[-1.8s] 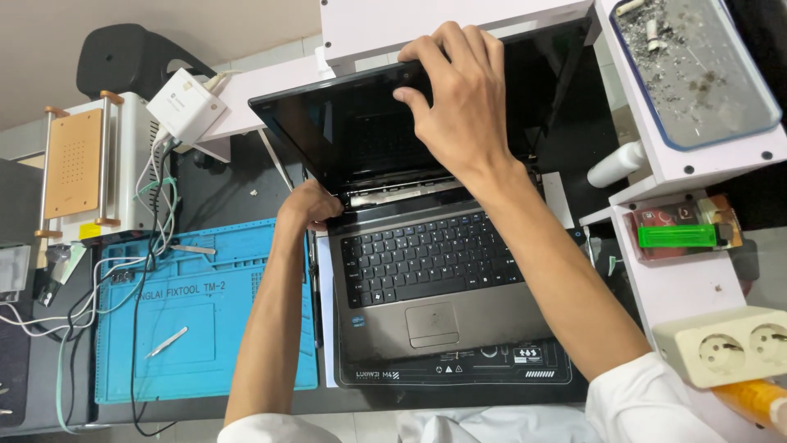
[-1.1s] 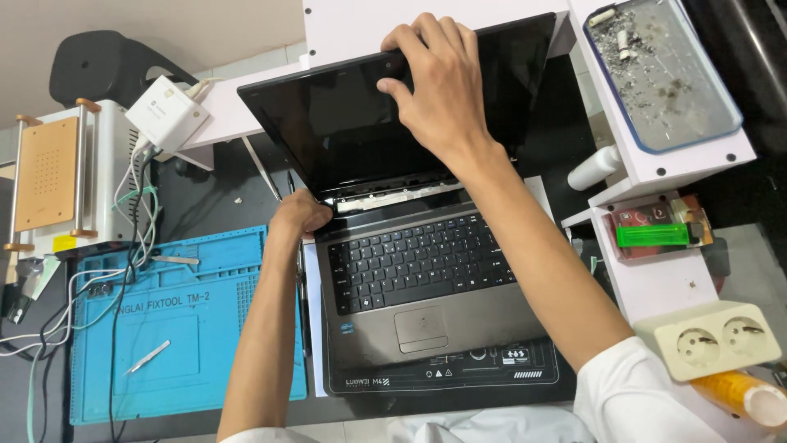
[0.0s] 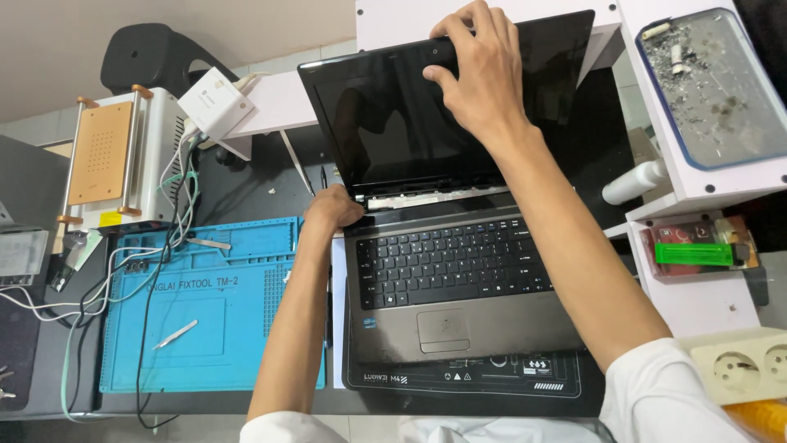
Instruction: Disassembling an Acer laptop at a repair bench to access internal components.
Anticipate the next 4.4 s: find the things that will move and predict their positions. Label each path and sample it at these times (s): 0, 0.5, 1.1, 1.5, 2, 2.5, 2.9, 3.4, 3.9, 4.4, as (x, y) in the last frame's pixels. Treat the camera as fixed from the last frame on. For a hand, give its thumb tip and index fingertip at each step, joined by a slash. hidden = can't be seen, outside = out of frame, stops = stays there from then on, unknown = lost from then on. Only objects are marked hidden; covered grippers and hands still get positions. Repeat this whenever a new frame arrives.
left hand: (354, 212)/(345, 212) (353, 211)/(346, 213) (357, 212)/(348, 214) (357, 214)/(348, 213) (357, 213)/(346, 209) (362, 260)/(346, 249) (374, 279)/(344, 248) (370, 274)/(333, 241) (355, 257)/(338, 235) (360, 258)/(346, 235)
right hand: (428, 71)/(439, 41) (432, 75)/(440, 38) (495, 225)/(502, 191) (494, 235)/(505, 196) (524, 251)/(549, 211) (543, 265)/(554, 227) (551, 273)/(556, 239) (548, 277)/(548, 242) (556, 265)/(577, 221) (545, 265)/(570, 216)

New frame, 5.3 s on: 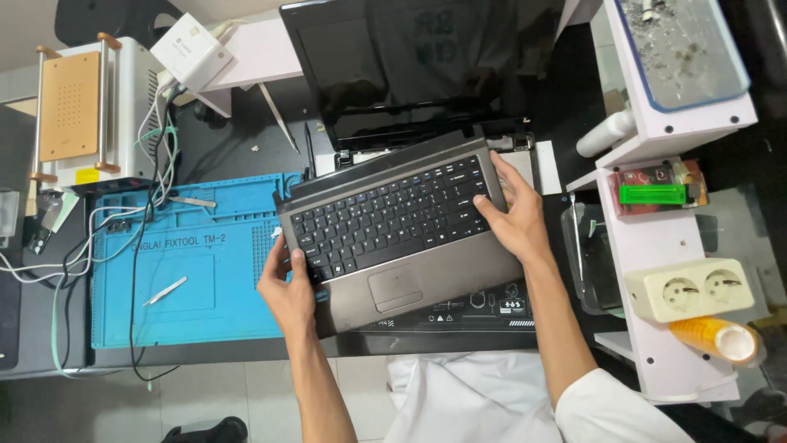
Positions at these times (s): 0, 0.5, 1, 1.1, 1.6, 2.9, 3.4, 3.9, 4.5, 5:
gray laptop top cover with keyboard: (397, 234) (301, 268) (253, 253) (253, 254) (255, 261) (261, 250) stops
white ribbon cable: hidden (459, 255) (459, 255) (459, 255) (459, 255) (459, 255) (459, 255) (481, 245) (489, 239) (508, 236)
left hand: (301, 253)/(287, 235) (226, 335)/(209, 326) (220, 356)/(210, 353) (225, 359)/(213, 356) (237, 358)/(226, 356) (374, 255)/(367, 234) (420, 261)/(413, 231) (425, 258)/(422, 234) (442, 276)/(456, 256) (462, 271)/(461, 258)
right hand: (475, 199)/(491, 152) (340, 201)/(332, 153) (245, 176)/(237, 148) (238, 177)/(227, 150) (233, 178)/(223, 164) (448, 207)/(446, 180) (463, 244)/(461, 219) (470, 265)/(479, 259) (474, 261)/(479, 255) (476, 260)/(484, 256)

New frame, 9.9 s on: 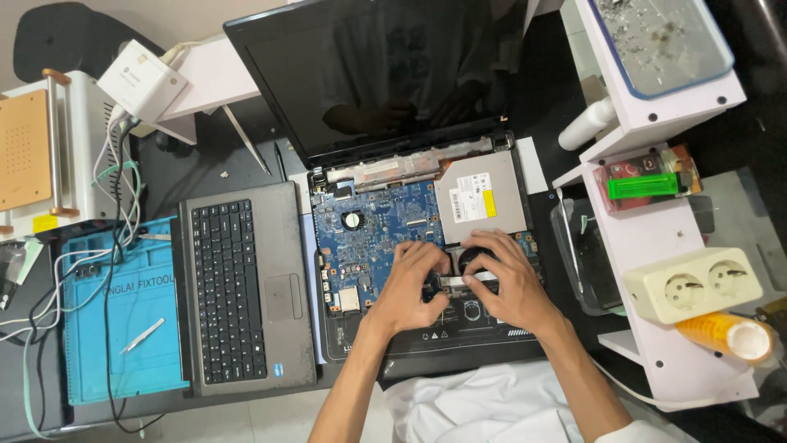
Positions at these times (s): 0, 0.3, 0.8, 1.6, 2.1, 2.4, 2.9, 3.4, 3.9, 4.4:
white ribbon cable: (475, 278) (472, 283) (475, 281) (486, 277) (487, 283) (463, 286) (457, 282) (458, 281) (465, 281) (458, 280)
left hand: (439, 297)/(439, 274) (439, 295)/(437, 271) (431, 288)/(431, 270) (430, 282)/(433, 265) (373, 288)/(376, 280) (380, 296)/(374, 273) (382, 297)/(376, 270) (384, 303)/(377, 267) (373, 291)/(369, 268) (355, 277)/(349, 253)
right hand: (467, 278)/(473, 274) (469, 280)/(474, 276) (474, 281)/(481, 278) (498, 283)/(499, 264) (470, 294)/(475, 277) (449, 301)/(451, 255) (439, 296)/(445, 248) (445, 292)/(443, 248) (445, 280)/(448, 256) (435, 289)/(441, 257)

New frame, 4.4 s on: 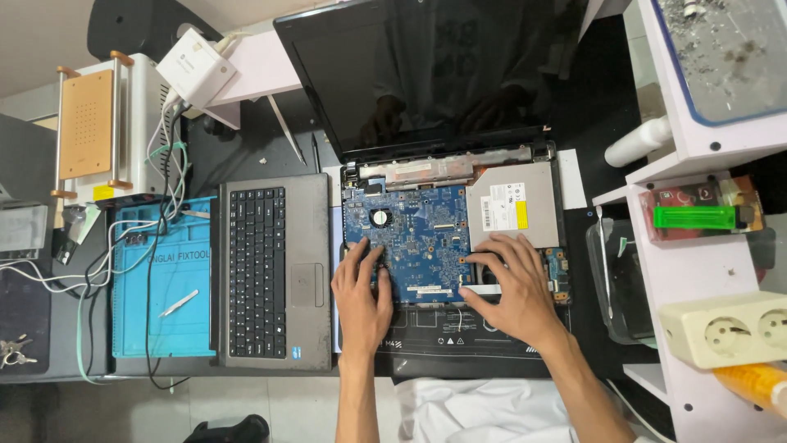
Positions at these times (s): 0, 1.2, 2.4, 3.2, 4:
left hand: (383, 273)/(379, 250) (383, 267)/(380, 245) (379, 265)/(375, 244) (354, 228)/(353, 221) (342, 295)/(326, 278)
right hand: (462, 295)/(471, 263) (469, 295)/(481, 283) (452, 322)/(467, 277) (480, 279)/(479, 267) (467, 272)/(464, 265)

